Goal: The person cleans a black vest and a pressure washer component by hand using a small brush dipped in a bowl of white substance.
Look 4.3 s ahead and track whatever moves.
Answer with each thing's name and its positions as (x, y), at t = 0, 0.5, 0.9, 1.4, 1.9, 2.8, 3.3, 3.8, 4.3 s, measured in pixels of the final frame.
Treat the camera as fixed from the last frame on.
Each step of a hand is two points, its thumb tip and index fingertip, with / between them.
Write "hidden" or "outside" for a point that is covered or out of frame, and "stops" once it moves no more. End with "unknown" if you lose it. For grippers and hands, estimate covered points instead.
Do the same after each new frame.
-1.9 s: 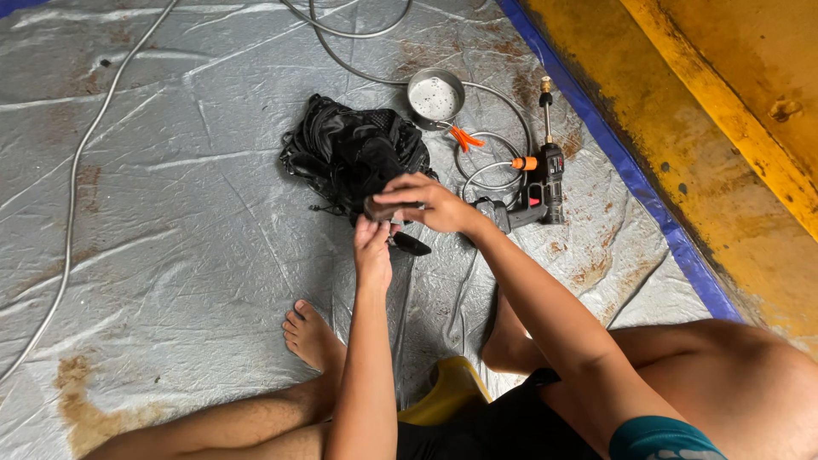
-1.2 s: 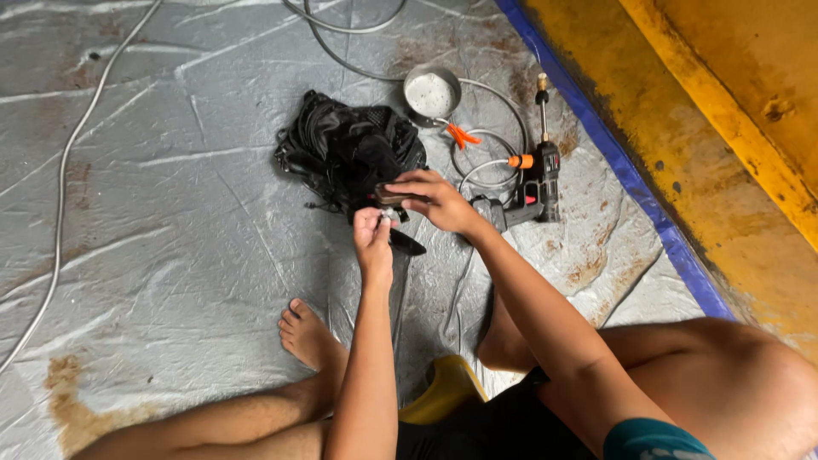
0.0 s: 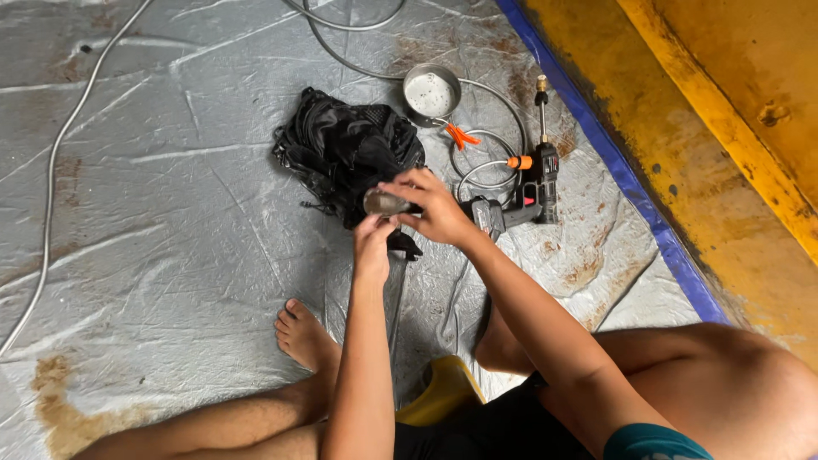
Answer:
small brown scrub brush: (390, 202) (405, 187) (398, 224) (395, 211) (421, 179) (409, 197) (407, 201) (410, 189) (415, 182)
left hand: (402, 216)/(395, 199) (401, 222)/(390, 195) (344, 202)/(381, 189) (344, 192)/(383, 193) (403, 215)/(400, 199) (391, 210)/(391, 206) (392, 214)/(391, 210) (387, 214)/(380, 205) (349, 209)/(381, 225)
right hand: (388, 221)/(381, 187) (404, 206)/(400, 173) (406, 240)/(387, 212) (391, 226)/(386, 193) (409, 201)/(411, 176) (404, 217)/(397, 182) (399, 216)/(395, 186) (394, 208)/(402, 179) (392, 199)/(398, 183)

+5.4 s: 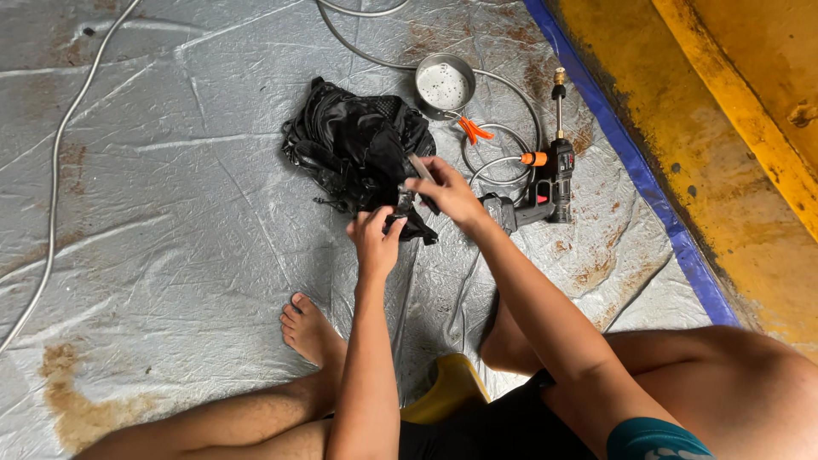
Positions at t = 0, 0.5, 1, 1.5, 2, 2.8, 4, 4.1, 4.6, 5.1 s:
small brown scrub brush: (422, 172) (401, 209) (409, 215) (411, 204) (418, 191) (414, 192) (420, 175) (412, 176) (386, 225) (387, 231)
left hand: (407, 220)/(398, 212) (403, 219)/(390, 212) (404, 220)/(395, 219) (407, 222)/(397, 218) (408, 220)/(400, 211) (404, 226)/(395, 216) (381, 229)/(386, 216) (387, 226)/(394, 213) (344, 202)/(378, 202) (319, 208)/(376, 205)
right hand: (402, 184)/(410, 167) (402, 224)/(392, 197) (409, 227)/(398, 203) (410, 218)/(400, 195) (417, 206)/(413, 182) (400, 215)/(402, 187) (407, 199)/(407, 174) (405, 203)/(403, 171) (388, 240)/(373, 214) (391, 247)/(376, 220)

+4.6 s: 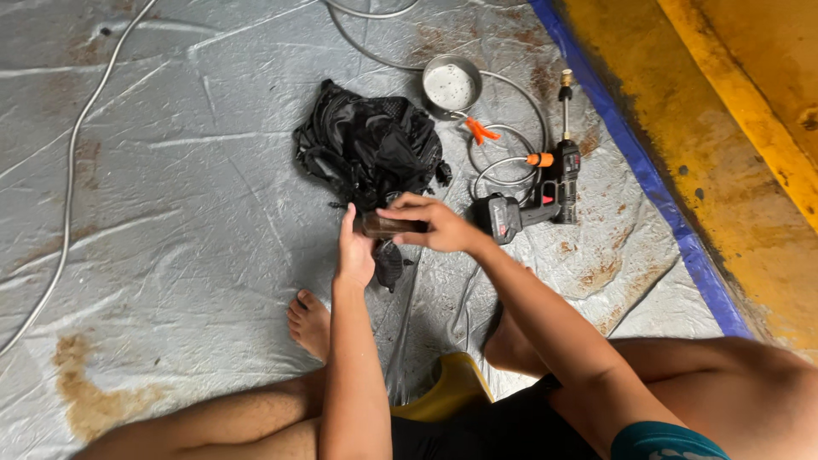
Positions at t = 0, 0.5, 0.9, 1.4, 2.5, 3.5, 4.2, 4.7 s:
small brown scrub brush: (391, 225) (393, 231) (401, 208) (405, 208) (402, 209) (445, 192) (425, 189) (395, 201)
left hand: (350, 201)/(384, 202) (326, 207)/(382, 205) (323, 218)/(390, 223) (386, 221)/(397, 219) (386, 215)/(386, 225) (385, 208)/(375, 203) (393, 227)/(388, 234) (378, 236)/(374, 240)
right hand: (393, 239)/(379, 214) (396, 247)/(382, 220) (399, 225)/(393, 197) (401, 226)/(396, 193) (396, 221)/(398, 194) (425, 213)/(436, 196) (412, 201)/(420, 188) (395, 208)/(392, 189)

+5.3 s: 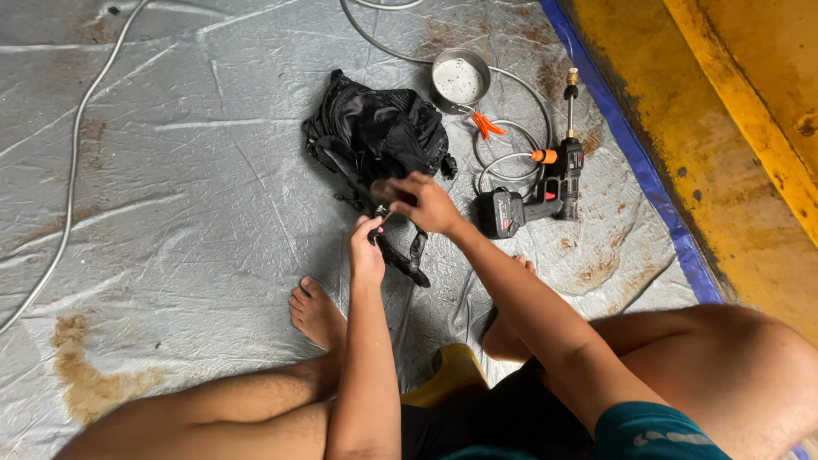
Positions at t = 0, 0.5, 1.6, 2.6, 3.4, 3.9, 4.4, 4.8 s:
small brown scrub brush: (392, 194) (399, 190) (399, 190) (406, 188) (419, 179) (404, 195) (417, 180) (410, 203)
black vest with straps: (376, 148) (374, 147) (375, 143) (385, 141) stops
left hand: (379, 220)/(372, 225) (387, 213)/(379, 203) (394, 206)/(390, 199) (392, 206)/(390, 195) (394, 200)/(396, 192) (364, 192)/(387, 184) (342, 200)/(377, 180) (342, 202)/(386, 180)
right hand: (390, 208)/(390, 182) (398, 204)/(394, 180) (403, 208)/(385, 183) (408, 199)/(404, 181) (418, 191)/(417, 161) (404, 210)/(400, 182) (417, 195)/(416, 167) (418, 215)/(405, 190)

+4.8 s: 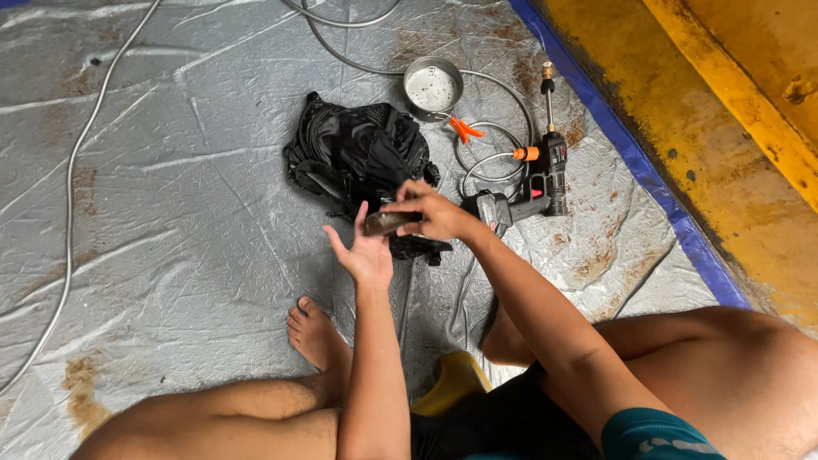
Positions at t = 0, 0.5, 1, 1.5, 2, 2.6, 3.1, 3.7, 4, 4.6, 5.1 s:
small brown scrub brush: (390, 222) (403, 192) (394, 232) (411, 200) (394, 207) (394, 201) (422, 170) (432, 98) (406, 125) (386, 210) (406, 215)
left hand: (321, 230)/(364, 201) (332, 219)/(364, 198) (342, 211)/(366, 196) (401, 219)/(389, 197) (395, 212)/(395, 208) (356, 216)/(385, 212) (395, 202)/(389, 199) (390, 189)/(398, 186) (397, 205)/(386, 192) (349, 209)/(365, 214) (364, 216)/(353, 216)
right hand: (399, 233)/(383, 210) (403, 201)/(408, 179) (399, 228)/(396, 219) (406, 214)/(408, 198) (397, 206)/(390, 191) (393, 217)/(390, 191) (420, 168)/(420, 167) (431, 107)/(430, 97) (402, 137)/(399, 118) (393, 228)/(380, 214) (404, 214)/(405, 217)

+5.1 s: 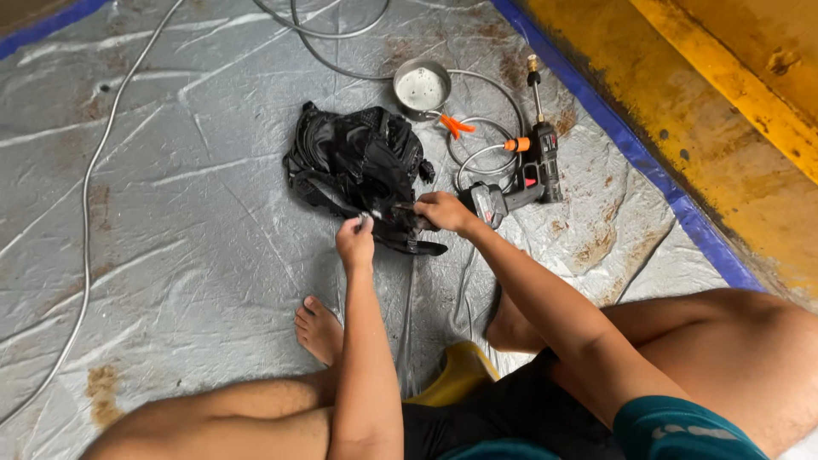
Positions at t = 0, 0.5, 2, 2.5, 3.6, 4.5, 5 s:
small brown scrub brush: (410, 211) (381, 213) (377, 217) (388, 211) (391, 224) (405, 202) (397, 220)
left hand: (370, 215)/(360, 216) (370, 211)/(366, 211) (363, 211)/(374, 208) (375, 206)/(376, 202) (394, 241)/(392, 231) (367, 199)/(373, 203) (355, 197)/(368, 206)
right hand: (408, 210)/(409, 213) (390, 224)/(384, 203) (374, 234)/(373, 212) (393, 219)/(392, 202) (395, 234)/(383, 219) (406, 219)/(400, 192) (404, 233)/(396, 210)

